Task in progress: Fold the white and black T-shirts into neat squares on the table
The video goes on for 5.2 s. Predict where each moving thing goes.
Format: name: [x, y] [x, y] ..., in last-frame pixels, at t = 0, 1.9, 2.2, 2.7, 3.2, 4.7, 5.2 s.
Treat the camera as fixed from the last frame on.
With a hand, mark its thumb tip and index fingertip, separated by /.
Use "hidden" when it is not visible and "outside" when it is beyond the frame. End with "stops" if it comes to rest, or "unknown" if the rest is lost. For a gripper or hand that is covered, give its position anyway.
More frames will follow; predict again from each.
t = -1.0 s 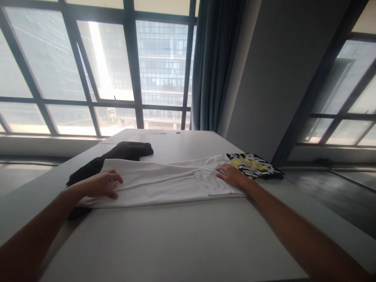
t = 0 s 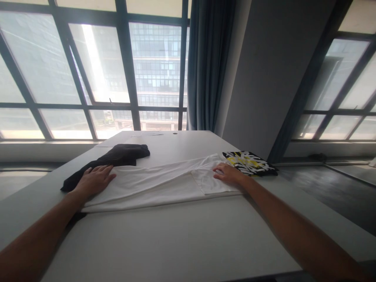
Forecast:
white T-shirt: [167, 185] [161, 191] [170, 189] [175, 187] [182, 168] [172, 171] [186, 173]
left hand: [115, 174]/[114, 167] [112, 166]/[107, 163] [183, 171]/[189, 152] [174, 161]/[172, 160] [173, 112]/[175, 110] [168, 170]/[165, 165] [183, 206]/[182, 193]
right hand: [214, 176]/[213, 172] [219, 166]/[214, 163] [206, 165]/[201, 167] [227, 177]/[221, 173] [218, 119]/[217, 119] [183, 168]/[184, 159] [207, 174]/[206, 170]

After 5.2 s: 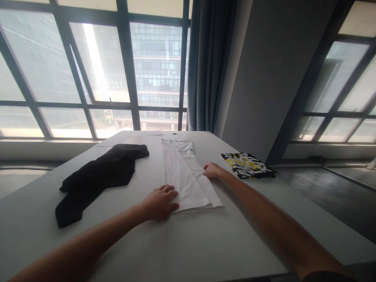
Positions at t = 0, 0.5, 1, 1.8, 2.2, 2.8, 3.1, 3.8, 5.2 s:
white T-shirt: [184, 174] [187, 175] [189, 177] [188, 181] [187, 181] [187, 182] [187, 182] [188, 181] [185, 181]
left hand: [179, 207]/[179, 194] [168, 205]/[164, 211] [168, 211]/[167, 212] [177, 207]/[171, 214] [168, 174]/[164, 176] [166, 169]/[162, 171] [168, 174]/[166, 173] [184, 221]/[177, 199] [161, 228]/[164, 229]
right hand: [204, 175]/[203, 171] [209, 183]/[206, 182] [213, 188]/[209, 187] [216, 192]/[212, 190] [210, 189]/[211, 189] [211, 190]/[211, 188] [212, 190]/[211, 188] [207, 184]/[209, 183] [196, 194]/[188, 193]

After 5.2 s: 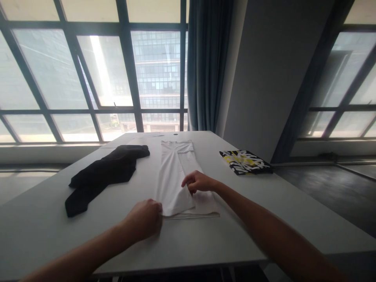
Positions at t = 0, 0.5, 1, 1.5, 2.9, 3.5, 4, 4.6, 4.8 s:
left hand: [155, 218]/[159, 219] [164, 163]/[159, 166] unknown
right hand: [189, 188]/[182, 187] [191, 194]/[185, 193] [189, 190]/[185, 188] [203, 185]/[196, 176] [194, 179]/[196, 174] [199, 187]/[199, 180] [184, 179]/[184, 171] [207, 181]/[199, 172] [210, 190]/[198, 177]

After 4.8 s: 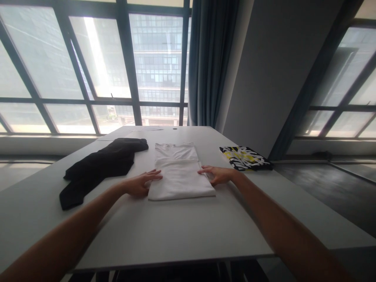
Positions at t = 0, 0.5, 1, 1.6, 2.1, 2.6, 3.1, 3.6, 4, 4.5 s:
white T-shirt: [179, 172] [178, 171] [174, 183] [172, 190] [173, 174] [174, 175] [175, 175] [175, 174] [177, 179] [177, 178]
left hand: [151, 190]/[162, 177] [154, 176]/[159, 176] [157, 172]/[150, 172] [154, 195]/[142, 202] [155, 169]/[150, 172] [154, 177]/[149, 178] [155, 181]/[149, 167] [154, 173]/[153, 169] [151, 181]/[151, 179] [166, 168]/[162, 161]
right hand: [209, 185]/[198, 172] [205, 172]/[198, 171] [192, 169]/[191, 166] [191, 178]/[189, 169] [192, 168]/[191, 160] [200, 179]/[196, 178] [194, 178]/[194, 170] [199, 182]/[196, 173] [201, 183]/[199, 176] [187, 169]/[191, 161]

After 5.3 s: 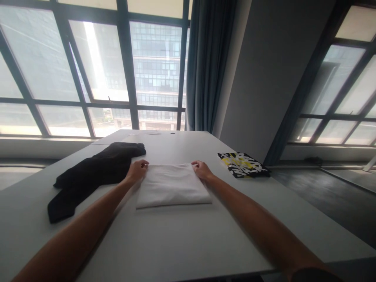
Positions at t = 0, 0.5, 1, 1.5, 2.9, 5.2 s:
left hand: [147, 167]/[149, 164] [155, 167]/[150, 168] [152, 167]/[146, 165] [161, 165]/[159, 163] [164, 200]/[162, 183] [168, 170]/[164, 164]
right hand: [193, 168]/[191, 164] [187, 166]/[189, 160] [191, 165]/[191, 159] [192, 158]/[190, 156] [186, 176]/[195, 177] unknown

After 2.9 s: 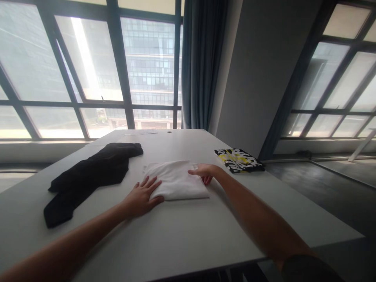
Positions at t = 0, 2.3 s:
left hand: [164, 199]/[161, 182] [167, 169]/[162, 163]

